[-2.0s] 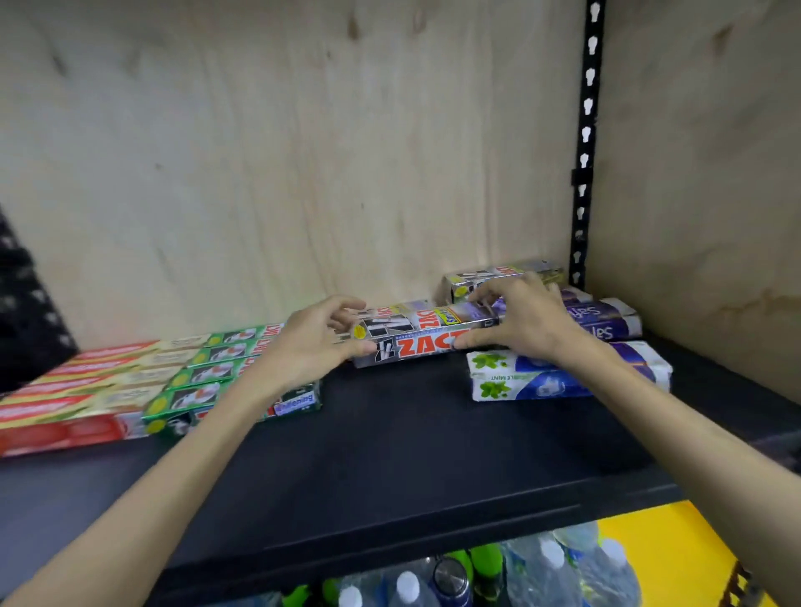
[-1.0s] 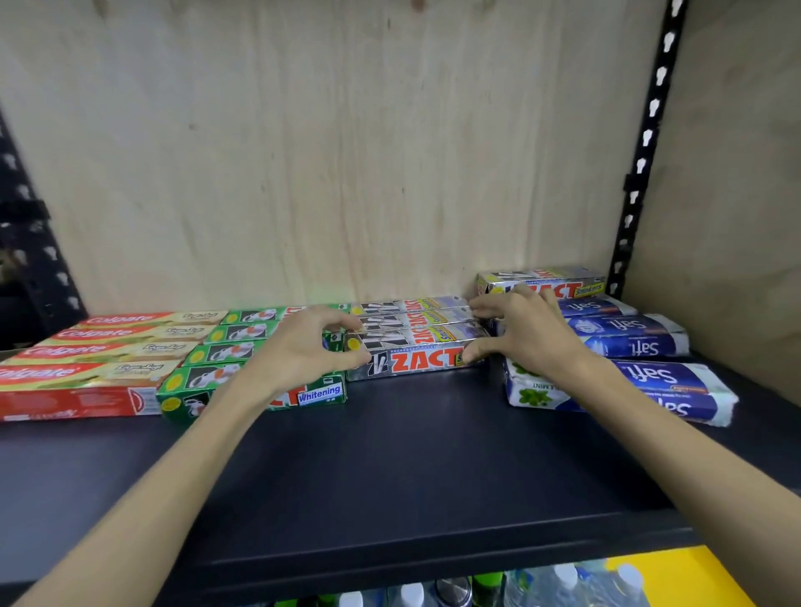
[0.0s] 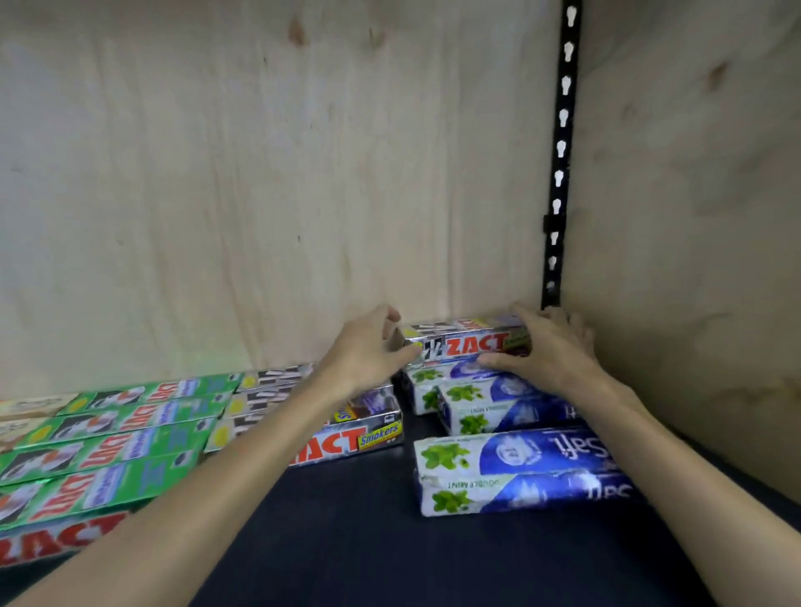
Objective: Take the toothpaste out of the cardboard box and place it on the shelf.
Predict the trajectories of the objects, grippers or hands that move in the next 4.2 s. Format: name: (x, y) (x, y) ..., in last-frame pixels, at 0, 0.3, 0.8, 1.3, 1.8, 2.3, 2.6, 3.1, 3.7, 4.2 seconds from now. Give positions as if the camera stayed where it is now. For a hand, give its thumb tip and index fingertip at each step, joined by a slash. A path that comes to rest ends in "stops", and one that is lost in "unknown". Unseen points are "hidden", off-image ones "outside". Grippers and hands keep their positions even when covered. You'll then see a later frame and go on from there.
silver Zact toothpaste box: (466, 339) (468, 339) (374, 364) (303, 489) (305, 481) (305, 470) stops
blue Safi toothpaste box: hidden hidden hidden (473, 355) (473, 355) (473, 355) (473, 355) (473, 355) (475, 344) (461, 321)
left hand: (421, 349)/(398, 323) (427, 352)/(406, 327) (311, 363)/(286, 308) (226, 509)/(207, 452) (234, 509)/(211, 422) (230, 505)/(214, 430) (254, 507)/(242, 418) (422, 346)/(399, 338) (442, 356)/(405, 331) (398, 324)/(371, 299)
right hand: (477, 354)/(507, 305) (487, 337)/(514, 302) (411, 375)/(456, 354) (367, 502)/(418, 455) (354, 486)/(394, 376) (351, 466)/(394, 367) (409, 407)/(437, 376) (485, 348)/(514, 327) (494, 347)/(527, 322) (506, 328)/(530, 291)

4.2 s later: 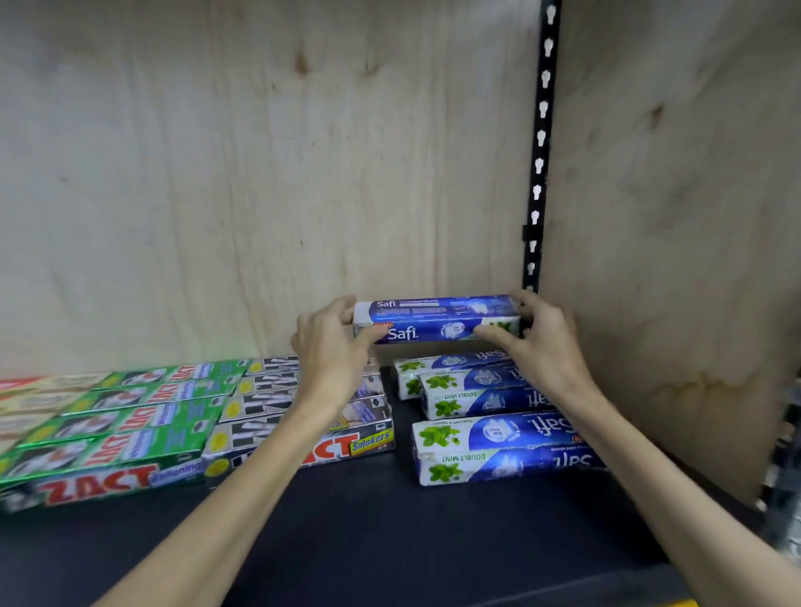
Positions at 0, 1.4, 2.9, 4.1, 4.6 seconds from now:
blue Safi toothpaste box: (437, 319) (134, 577) (143, 559) (445, 340) (442, 348)
left hand: (383, 320)/(361, 298) outside/(26, 527) outside/(49, 497) (409, 356)/(395, 335) (404, 354)/(393, 345)
right hand: (476, 326)/(500, 294) (247, 504)/(286, 501) (229, 591)/(292, 444) (482, 346)/(500, 317) (489, 326)/(505, 314)

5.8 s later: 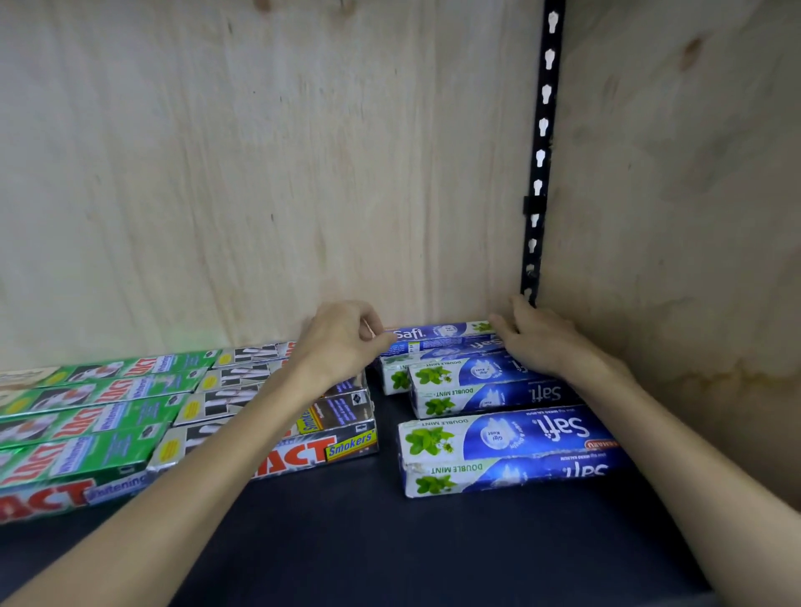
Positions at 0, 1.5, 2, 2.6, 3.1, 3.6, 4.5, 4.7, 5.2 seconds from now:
blue Safi toothpaste box: (448, 358) (429, 375) (257, 570) outside outside outside (265, 486) (377, 378) (447, 339)
left hand: (396, 333)/(379, 332) (342, 378)/(314, 325) (100, 601)/(103, 505) outside/(48, 567) unknown
right hand: (493, 314)/(509, 308) (494, 366)/(537, 318) (339, 594)/(414, 500) outside outside outside/(262, 457) (344, 539)/(367, 428) (456, 399)/(461, 342) (502, 343)/(507, 316)

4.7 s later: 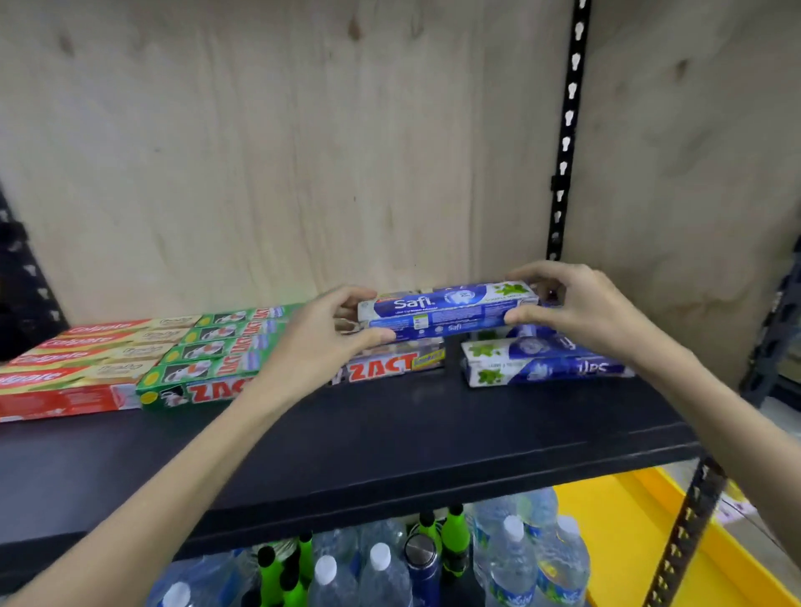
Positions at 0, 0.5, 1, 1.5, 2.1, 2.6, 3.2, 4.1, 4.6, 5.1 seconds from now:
blue Safi toothpaste box: (447, 312) (487, 293) (484, 303) (485, 303) stops
blue Safi toothpaste box: (533, 322) (533, 322) (533, 322) (533, 322) (530, 319) (520, 320) (506, 309) (249, 494) (186, 521) (246, 455)
left hand: (392, 335)/(380, 299) (450, 305)/(436, 288) (447, 319)/(433, 294) (445, 307)/(432, 294) (489, 316)/(479, 300) (499, 338)/(487, 296) (466, 326)/(457, 284) (221, 501)/(174, 448) outside/(206, 478) (165, 505)/(181, 425)
right hand: (505, 319)/(507, 284) (531, 295)/(534, 275) (524, 299)/(532, 279) (522, 298)/(531, 282) (544, 319)/(548, 291) (543, 338)/(550, 274) (536, 324)/(538, 265) (295, 541)/(318, 443) (289, 482)/(260, 447) (319, 443)/(332, 374)

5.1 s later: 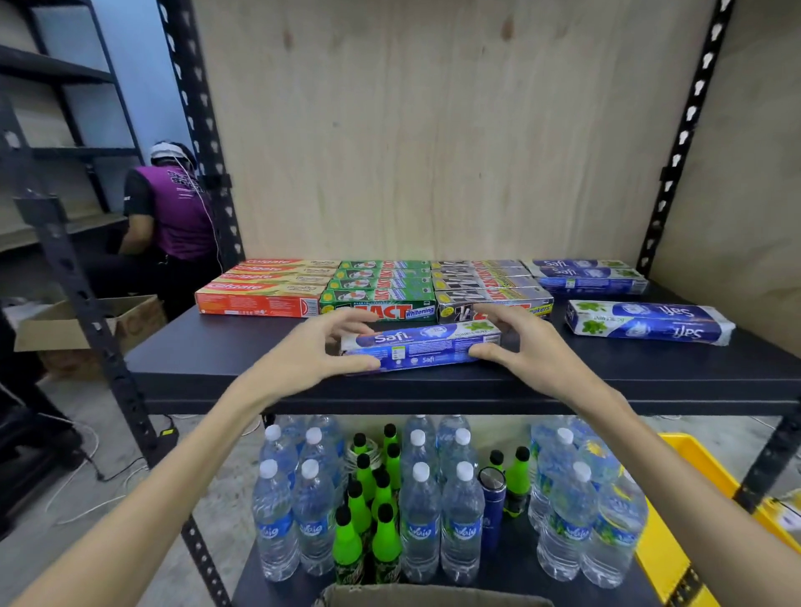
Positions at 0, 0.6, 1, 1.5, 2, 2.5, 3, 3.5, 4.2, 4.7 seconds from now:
blue Safi toothpaste box: (421, 347) (496, 317) (603, 267) (598, 291) stops
blue Safi toothpaste box: (648, 322) (648, 322) (648, 322) (648, 322) (648, 322) (648, 322) (625, 355) (555, 372) (492, 356) (585, 342)
left hand: (380, 363)/(378, 320) (451, 327)/(443, 291) (571, 270)/(562, 253) (572, 290)/(561, 270) (568, 286)/(553, 265) (609, 288)/(602, 288) (591, 348)/(576, 311) (534, 377)/(498, 336) (472, 390)/(462, 317) (546, 362)/(535, 310)
right hand: (470, 348)/(475, 304) (548, 326)/(553, 288) (654, 278)/(662, 249) (640, 301)/(647, 274) (633, 298)/(646, 267) (675, 288)/(677, 300) (686, 374)/(682, 322) (579, 405)/(610, 355) (536, 363)/(556, 321) (621, 351)/(637, 310)

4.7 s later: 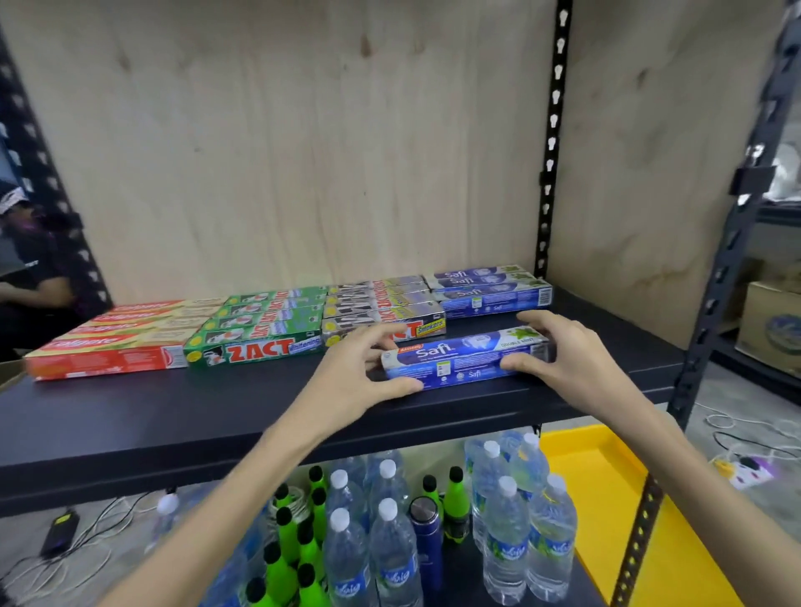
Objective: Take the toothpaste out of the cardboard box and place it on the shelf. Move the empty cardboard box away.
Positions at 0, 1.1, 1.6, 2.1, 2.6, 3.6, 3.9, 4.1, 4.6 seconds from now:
blue Safi toothpaste box: (466, 357) (500, 309) (498, 309) (501, 312) (501, 312) hidden hidden hidden hidden
left hand: (421, 386)/(410, 329) (469, 321)/(430, 289) (467, 321)/(429, 291) (456, 331)/(431, 294) outside/(365, 553) outside outside outside outside
right hand: (500, 362)/(516, 316) (527, 312)/(548, 274) (526, 315)/(552, 277) (529, 323)/(554, 292) (455, 584)/(474, 533) outside outside outside outside

